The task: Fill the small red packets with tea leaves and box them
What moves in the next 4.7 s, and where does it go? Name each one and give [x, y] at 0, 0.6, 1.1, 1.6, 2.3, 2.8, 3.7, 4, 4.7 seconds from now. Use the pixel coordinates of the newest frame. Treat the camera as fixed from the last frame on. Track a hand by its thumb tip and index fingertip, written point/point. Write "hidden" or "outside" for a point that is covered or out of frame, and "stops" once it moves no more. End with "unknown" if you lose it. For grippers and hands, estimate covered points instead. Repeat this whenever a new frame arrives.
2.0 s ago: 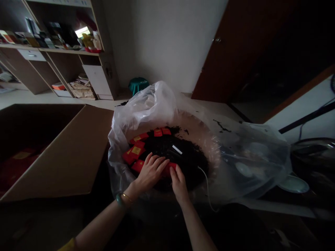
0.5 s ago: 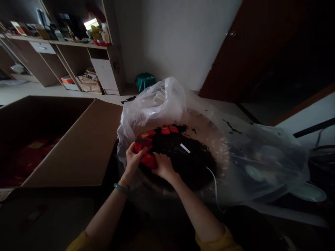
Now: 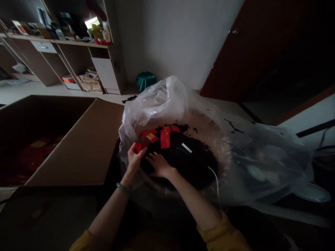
red tea packet: [140, 146] [143, 147] [151, 150] [166, 149] [166, 148] [165, 149] [164, 151] [165, 150] [168, 149]
left hand: [146, 147]/[144, 144] [147, 148]/[145, 146] [157, 156]/[151, 144] [169, 155]/[165, 143] [170, 154]/[165, 143] [170, 155]/[165, 143] [165, 157]/[167, 145] [166, 155]/[165, 143] [168, 157]/[164, 146]
right hand: [150, 175]/[146, 158] [158, 173]/[155, 162] [164, 170]/[158, 163] [178, 154]/[172, 148] [174, 150]/[169, 145] [172, 147]/[167, 148] [159, 164]/[162, 160] [168, 153]/[167, 150] [173, 148]/[172, 150]

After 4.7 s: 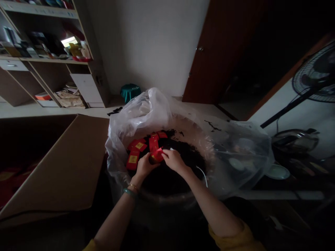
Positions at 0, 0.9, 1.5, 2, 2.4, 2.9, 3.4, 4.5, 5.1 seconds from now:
red tea packet: [158, 156] [157, 162] [157, 166] [157, 170] [159, 168] [160, 168] [160, 170] [160, 173] [159, 173]
black heat sealer with white label: [175, 152] [175, 152] [175, 152] [175, 152] [176, 152] [176, 150] [168, 159] stops
left hand: [159, 164]/[154, 154] [164, 167]/[160, 160] [161, 160]/[160, 159] [163, 163]/[162, 158] [168, 161]/[166, 159] [168, 162]/[166, 160] stops
right hand: [162, 154]/[161, 156] [156, 160]/[160, 164] [159, 156]/[160, 157] [158, 158]/[159, 161] [178, 156]/[178, 147] [179, 158]/[179, 150] [170, 163]/[169, 158] [168, 163]/[167, 158] [168, 163]/[167, 159]

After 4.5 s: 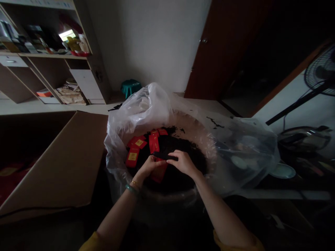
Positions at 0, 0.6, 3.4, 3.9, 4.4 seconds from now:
red tea packet: [159, 171] [158, 171] [148, 139] [151, 138] [153, 136]
black heat sealer with white label: [166, 157] [166, 157] hidden hidden [176, 152]
red tea packet: [163, 132] [163, 132] [152, 132] [156, 133] [160, 135]
left hand: [167, 162]/[166, 160] [167, 162]/[165, 160] [151, 145]/[146, 136] unknown
right hand: [167, 161]/[166, 156] [167, 161]/[166, 156] [149, 135]/[156, 127] [150, 132]/[154, 130] [157, 131]/[155, 131]

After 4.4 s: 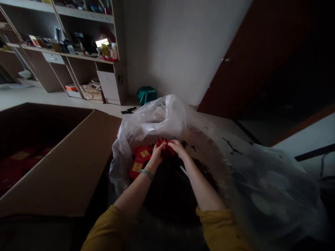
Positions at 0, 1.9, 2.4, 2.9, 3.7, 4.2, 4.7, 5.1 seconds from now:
red tea packet with gold label: [137, 168] [136, 163] [142, 154] [147, 146] [161, 189] [189, 186] hidden hidden
red tea packet with gold label: [144, 153] [144, 153] [149, 151] [154, 148] [149, 168] [142, 178] [147, 170] [151, 170]
right hand: [168, 144]/[166, 144] [167, 193]/[164, 189] [171, 195]/[166, 191] [169, 195]/[165, 191] [164, 186]/[168, 178] [198, 193]/[209, 180] [179, 169]/[178, 160] [169, 182]/[166, 179]

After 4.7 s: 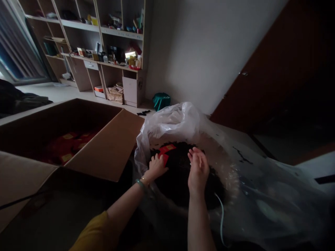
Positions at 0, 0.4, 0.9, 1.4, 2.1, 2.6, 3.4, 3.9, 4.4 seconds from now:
red tea packet with gold label: [164, 160] [166, 161] [173, 170] [171, 174] [181, 182] [181, 183] [186, 178] [186, 168] [181, 166]
left hand: [167, 170]/[164, 157] [163, 162]/[164, 156] [170, 170]/[169, 164] [170, 170]/[168, 169] [179, 178]/[176, 177] [178, 179]/[177, 179] [180, 177]/[177, 172] [178, 162]/[179, 160] [175, 158]/[177, 158]
right hand: [196, 155]/[194, 150] [182, 171]/[179, 170] [176, 174]/[178, 165] [177, 172]/[181, 162] [186, 178]/[189, 170] [187, 177]/[189, 177] [193, 180]/[191, 184] [189, 171]/[188, 174] [183, 166]/[183, 162]

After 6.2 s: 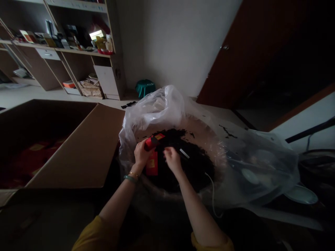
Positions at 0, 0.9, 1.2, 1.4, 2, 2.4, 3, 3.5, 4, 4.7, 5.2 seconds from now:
red tea packet with gold label: [150, 144] [143, 142] [146, 142] [144, 142] [144, 143] [148, 143] [153, 145] [155, 147] [153, 147] [157, 149] [159, 147]
left hand: [153, 147]/[149, 139] [149, 143]/[139, 135] [152, 146]/[143, 137] [150, 144]/[140, 137] [150, 145]/[140, 137] [152, 147]/[146, 137] [155, 152]/[152, 140] [156, 154]/[155, 141] [156, 154]/[155, 140] [158, 156]/[157, 146] [160, 156]/[157, 144]
right hand: [164, 149]/[163, 148] [149, 165]/[146, 153] [149, 165]/[145, 150] [148, 167]/[142, 151] [153, 163]/[148, 155] [163, 147]/[162, 142] [158, 144]/[154, 137] [157, 147]/[154, 142] [151, 151]/[154, 150] [154, 146]/[157, 149] [163, 142]/[161, 145]

